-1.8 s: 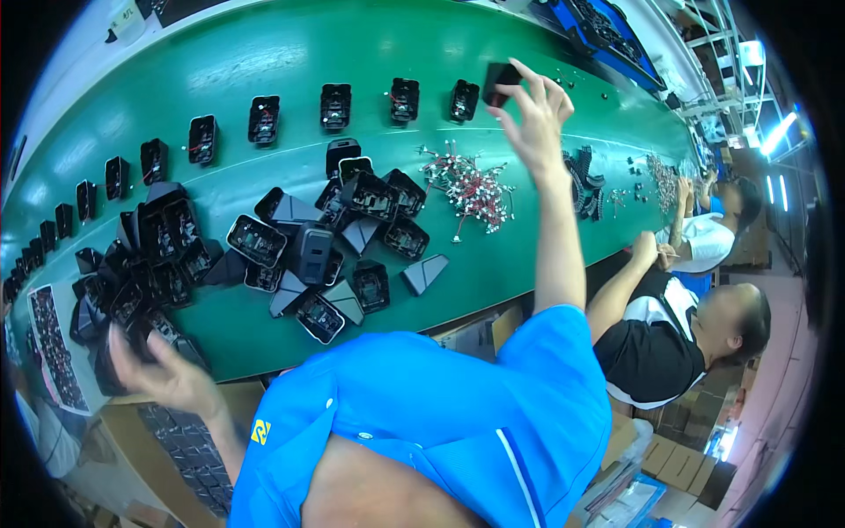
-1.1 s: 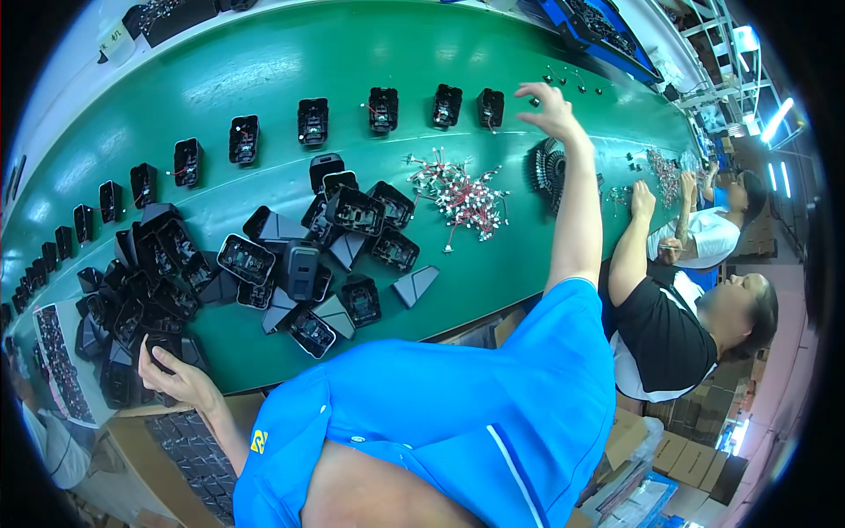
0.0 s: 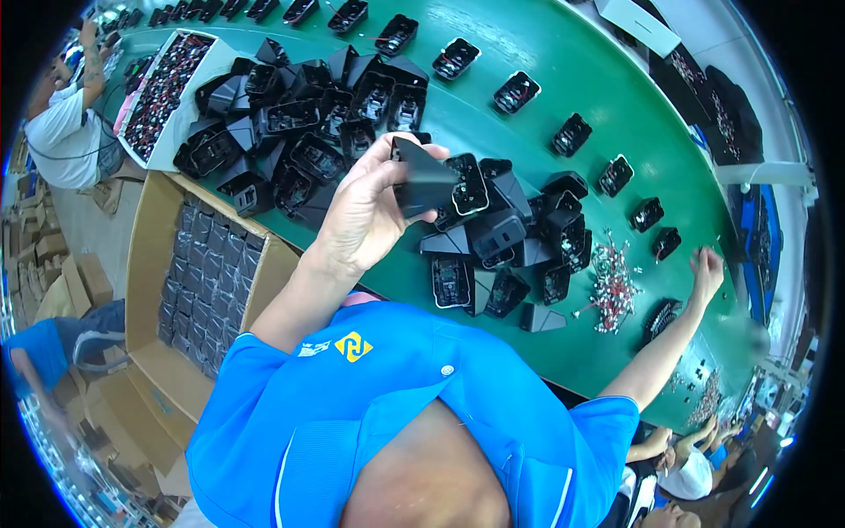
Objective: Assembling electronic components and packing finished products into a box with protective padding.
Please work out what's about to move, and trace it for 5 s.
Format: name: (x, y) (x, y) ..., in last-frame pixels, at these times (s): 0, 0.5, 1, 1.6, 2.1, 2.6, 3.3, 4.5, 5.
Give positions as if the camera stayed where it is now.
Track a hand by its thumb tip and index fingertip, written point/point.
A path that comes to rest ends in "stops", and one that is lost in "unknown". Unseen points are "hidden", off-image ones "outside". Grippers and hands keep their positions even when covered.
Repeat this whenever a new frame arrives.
black plastic housing: (422, 178) (539, 170) (551, 169) (586, 190) (699, 240) (682, 262) (673, 249) stops
black plastic housing: (407, 73) (407, 73) (407, 73) (407, 73) (407, 73) (394, 68) (398, 83) (551, 184) (549, 185)
small black component with red wire: (700, 255) (516, 204) (531, 185) (579, 232) hidden hidden hidden hidden hidden
small black component with red wire: hidden hidden hidden hidden hidden hidden (696, 243) (550, 195) (537, 200)
left hand: (400, 157)/(414, 124) (512, 171)/(536, 139) (513, 166)/(527, 130) (551, 216)/(555, 162) (400, 61)/(413, 36) (373, 78)/(403, 59) (395, 91)/(411, 73) (528, 159)/(560, 138) (532, 163)/(551, 137)
right hand: (699, 232)/(699, 229) (516, 220)/(527, 214) (524, 203)/(531, 195) (551, 206)/(564, 213) (675, 238)/(686, 235) (661, 265)/(672, 263) (699, 235)/(698, 245) (551, 214)/(552, 207) (538, 215)/(541, 205)

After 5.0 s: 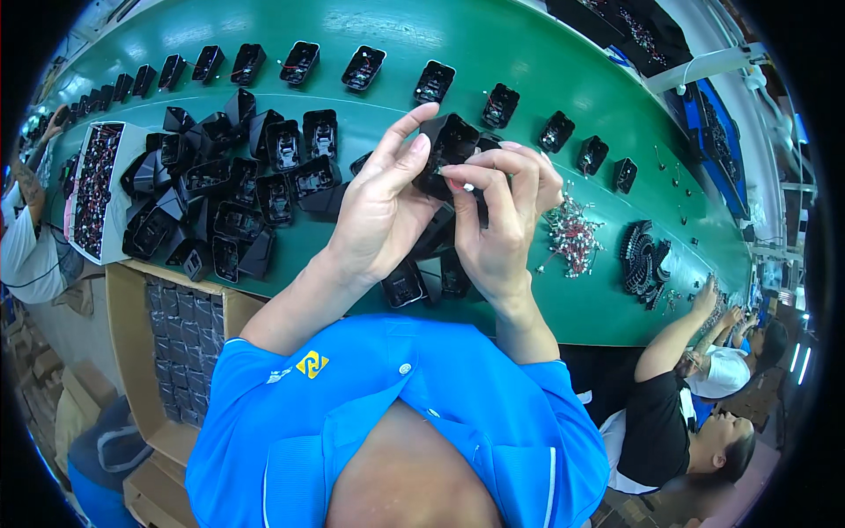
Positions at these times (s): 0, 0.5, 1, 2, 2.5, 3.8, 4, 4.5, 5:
black plastic housing: (449, 154) (471, 162) (503, 179) (647, 190) (632, 179) stops
black plastic housing: (240, 107) (240, 107) (240, 107) (231, 109) (215, 112) (385, 129) (437, 141) (463, 155) (503, 174)
small black component with red wire: (445, 173) (488, 198) (516, 226) hidden hidden hidden hidden hidden hidden
small black component with red wire: hidden hidden hidden hidden hidden (418, 208) (441, 168) (448, 174) (513, 217)
left hand: (422, 139)/(439, 106) (477, 182)/(451, 106) (482, 212)/(483, 154) (225, 112)/(208, 107) (215, 118)/(202, 109) (353, 120)/(372, 78) (395, 131)/(419, 87) (425, 141)/(445, 112) (483, 202)/(485, 139)
right hand: (452, 187)/(449, 177) (455, 189)/(465, 184) (474, 201)/(488, 177) (627, 201)/(635, 189) (649, 162)/(659, 156) (419, 208)/(416, 201) (439, 176)/(440, 171) (443, 188)/(452, 182) (477, 188)/(488, 179)

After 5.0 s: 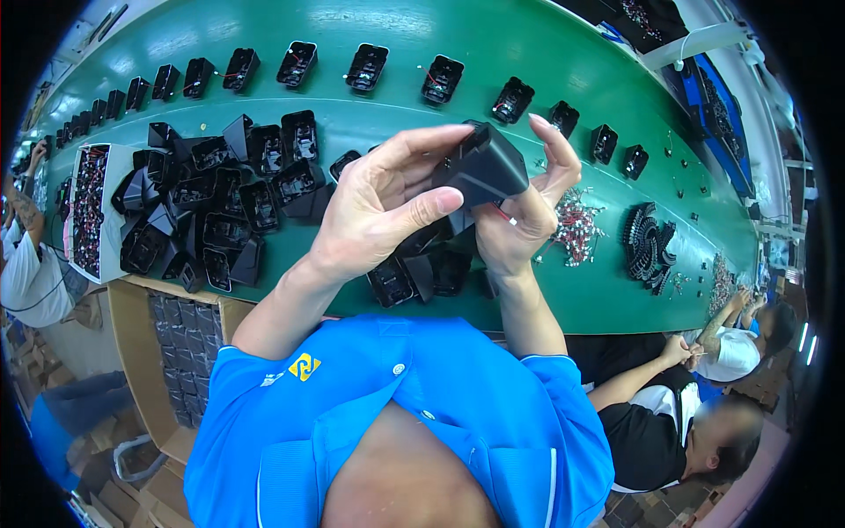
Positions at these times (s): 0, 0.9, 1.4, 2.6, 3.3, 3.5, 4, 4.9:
black plastic housing: (483, 165) (664, 171) (646, 170) stops
black plastic housing: (238, 135) (225, 137) (217, 137) (403, 122) (385, 134) (396, 131) (397, 129) (478, 137)
small black component with red wire: hidden hidden (677, 189) (403, 207) (403, 161) (409, 157) (416, 153) (472, 185)
left hand: (463, 197)/(463, 128) (228, 140)/(218, 118) (219, 138)/(218, 120) (380, 115)/(385, 77) (358, 132)/(377, 78) (379, 132)/(392, 82) (385, 131)/(395, 73) (461, 169)/(446, 106)
right hand: (461, 181)/(470, 170) (648, 179)/(656, 172) (681, 194)/(684, 176) (418, 233)/(410, 212) (413, 175)/(405, 172) (419, 171)/(413, 168) (428, 162)/(420, 156) (445, 183)/(458, 173)

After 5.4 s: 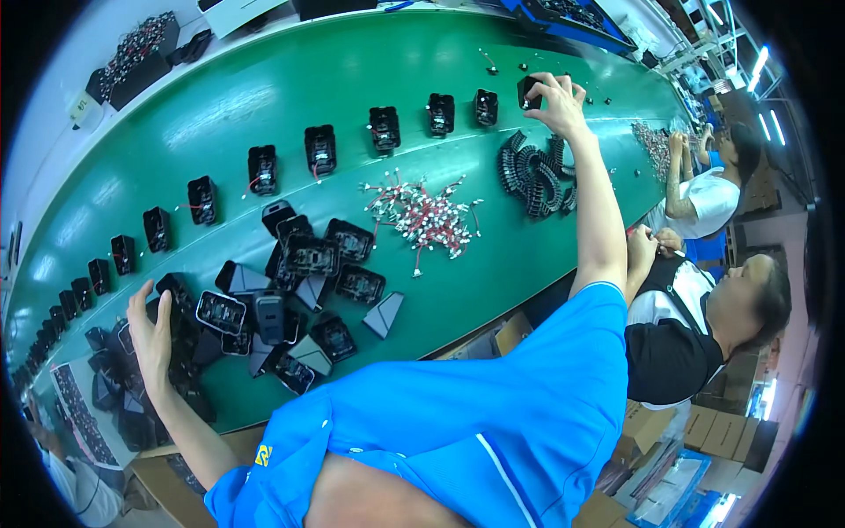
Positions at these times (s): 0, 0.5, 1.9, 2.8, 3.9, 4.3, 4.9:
black plastic housing: (531, 92) (518, 104) (492, 106) stops
black plastic housing: (169, 293) (164, 293) (233, 255) (436, 67) (525, 101) stops
black plastic housing: (383, 314) (383, 314) (383, 314) (383, 314) (401, 320) (413, 293) (279, 228)
small black component with red wire: hidden hidden hidden hidden (557, 112) (563, 60) (290, 313)
left hand: (164, 295)/(152, 283) (157, 300)/(150, 295) (230, 293)/(197, 234) (323, 262)/(302, 206) (397, 316)/(395, 289) (397, 281)/(403, 274) (259, 239)/(258, 214)
right hand: (530, 111)/(531, 95) (522, 101)/(521, 88) (270, 272)/(249, 271) (428, 101)/(434, 83) (556, 111)/(562, 113) (566, 64)/(573, 61) (309, 319)/(297, 313)

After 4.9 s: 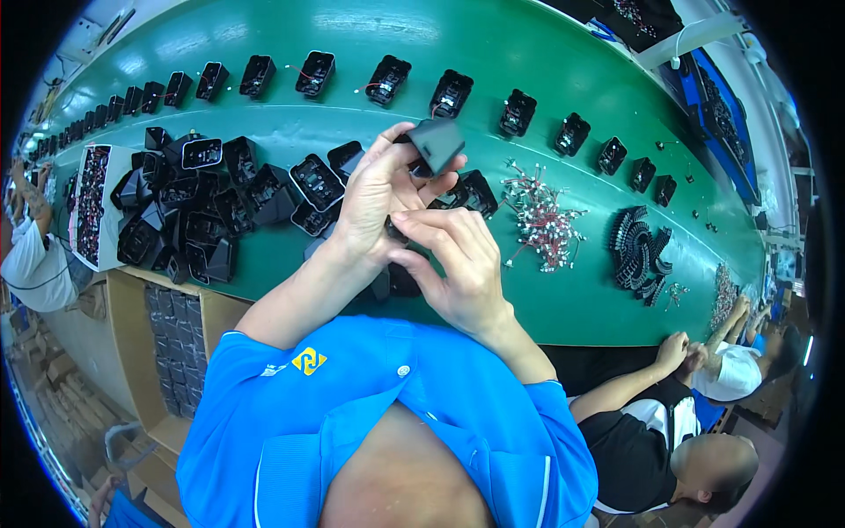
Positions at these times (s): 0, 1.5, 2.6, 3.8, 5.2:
black plastic housing: (433, 145) (427, 151) (681, 199) (621, 178) (621, 178)
black plastic housing: hidden hidden (422, 145) (372, 101) (473, 139)
left hand: (409, 141)/(419, 121) (415, 177)/(405, 115) (426, 148)/(439, 128) (365, 133)/(381, 85) (443, 160)/(448, 107)
right hand: (406, 243)/(405, 231) (427, 187)/(430, 179) (681, 209)/(680, 201) (643, 100)/(642, 94) (454, 167)/(454, 151)

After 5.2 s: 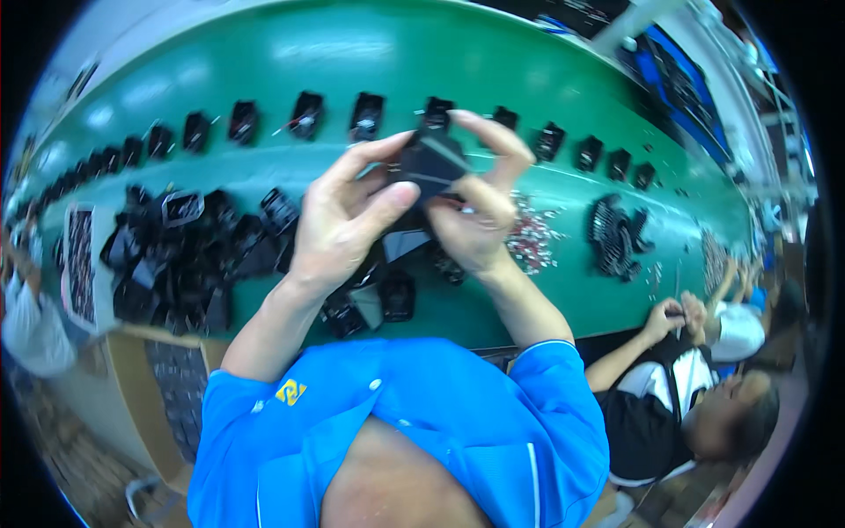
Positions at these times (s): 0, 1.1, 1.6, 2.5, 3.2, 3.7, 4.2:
black plastic housing: (433, 161) (624, 175) stops
clear plastic padding sheet: hidden hidden (211, 341) (221, 338) (223, 349) (218, 340) (210, 365)
left hand: (405, 191)/(403, 139) (146, 355)/(137, 349) (217, 342)/(211, 333) (205, 333)/(203, 331) (219, 341)/(214, 339) (221, 342)/(214, 332) (186, 342)/(189, 344)
right hand: (418, 194)/(414, 180) (700, 195)/(699, 185) (566, 35)/(552, 7) (171, 445)/(163, 447) (224, 404)/(222, 401) stops

